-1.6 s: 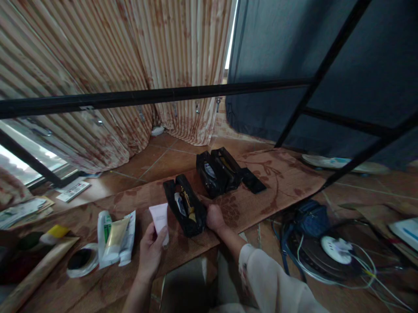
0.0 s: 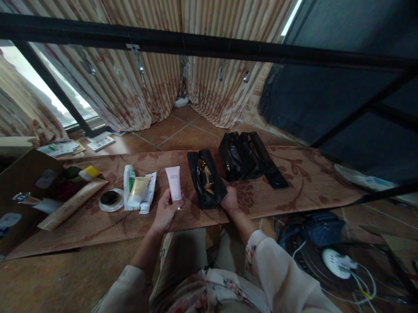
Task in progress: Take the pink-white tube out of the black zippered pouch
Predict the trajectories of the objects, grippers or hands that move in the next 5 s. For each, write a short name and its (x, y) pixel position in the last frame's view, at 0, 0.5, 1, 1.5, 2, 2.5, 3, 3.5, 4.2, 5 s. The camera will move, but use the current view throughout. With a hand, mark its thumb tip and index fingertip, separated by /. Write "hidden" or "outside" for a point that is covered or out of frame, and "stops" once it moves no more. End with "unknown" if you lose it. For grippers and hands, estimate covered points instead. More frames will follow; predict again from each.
left hand: (184, 201)/(180, 192) (184, 201)/(181, 192) (185, 201)/(181, 191) (185, 201)/(181, 192) (184, 200)/(180, 192) (178, 193)/(179, 191) (178, 194)/(178, 191) (178, 194)/(179, 191) (180, 191)/(178, 190) (187, 189)/(182, 186)
right hand: (216, 189)/(214, 181) (217, 189)/(214, 183) (216, 188)/(214, 179) (217, 188)/(214, 179) (217, 189)/(214, 181) (216, 189)/(213, 184) (216, 189)/(213, 183) (217, 189)/(213, 186) (276, 188)/(287, 185) (265, 175)/(280, 171)

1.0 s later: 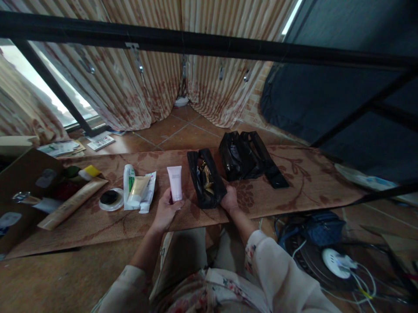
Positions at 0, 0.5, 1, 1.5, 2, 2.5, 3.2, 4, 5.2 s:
left hand: (185, 201)/(181, 191) (185, 201)/(181, 191) (184, 199)/(180, 191) (177, 193)/(179, 191) (178, 193)/(178, 190) (178, 193)/(179, 191) (180, 191)/(178, 189) (187, 188)/(182, 185) (182, 195)/(180, 189)
right hand: (216, 188)/(214, 179) (217, 188)/(214, 178) (217, 189)/(214, 181) (216, 189)/(213, 183) (216, 189)/(213, 183) (217, 189)/(213, 185) (277, 187)/(287, 185) (265, 175)/(281, 171) (238, 188)/(237, 187)

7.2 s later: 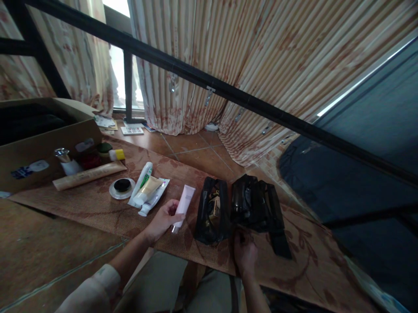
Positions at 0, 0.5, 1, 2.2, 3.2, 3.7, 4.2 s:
left hand: (185, 218)/(181, 210) (184, 217)/(179, 212) (185, 216)/(184, 208) (182, 205)/(184, 205) stops

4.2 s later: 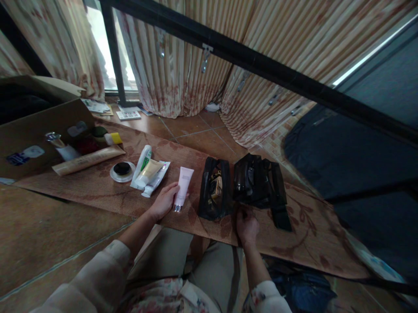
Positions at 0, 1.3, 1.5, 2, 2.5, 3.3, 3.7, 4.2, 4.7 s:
left hand: (181, 186)/(183, 184) (185, 191)/(187, 186) stops

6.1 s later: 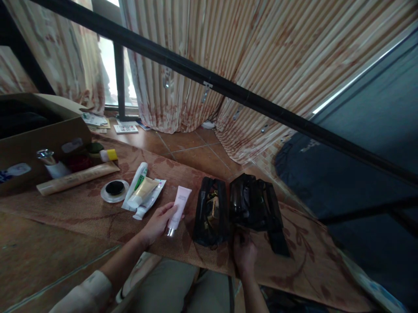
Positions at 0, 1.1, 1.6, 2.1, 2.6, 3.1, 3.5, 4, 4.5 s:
left hand: (178, 207)/(182, 205) (177, 207)/(183, 204) (177, 207)/(183, 204) (177, 207)/(182, 204) (180, 210)/(182, 205) (183, 219)/(184, 208) stops

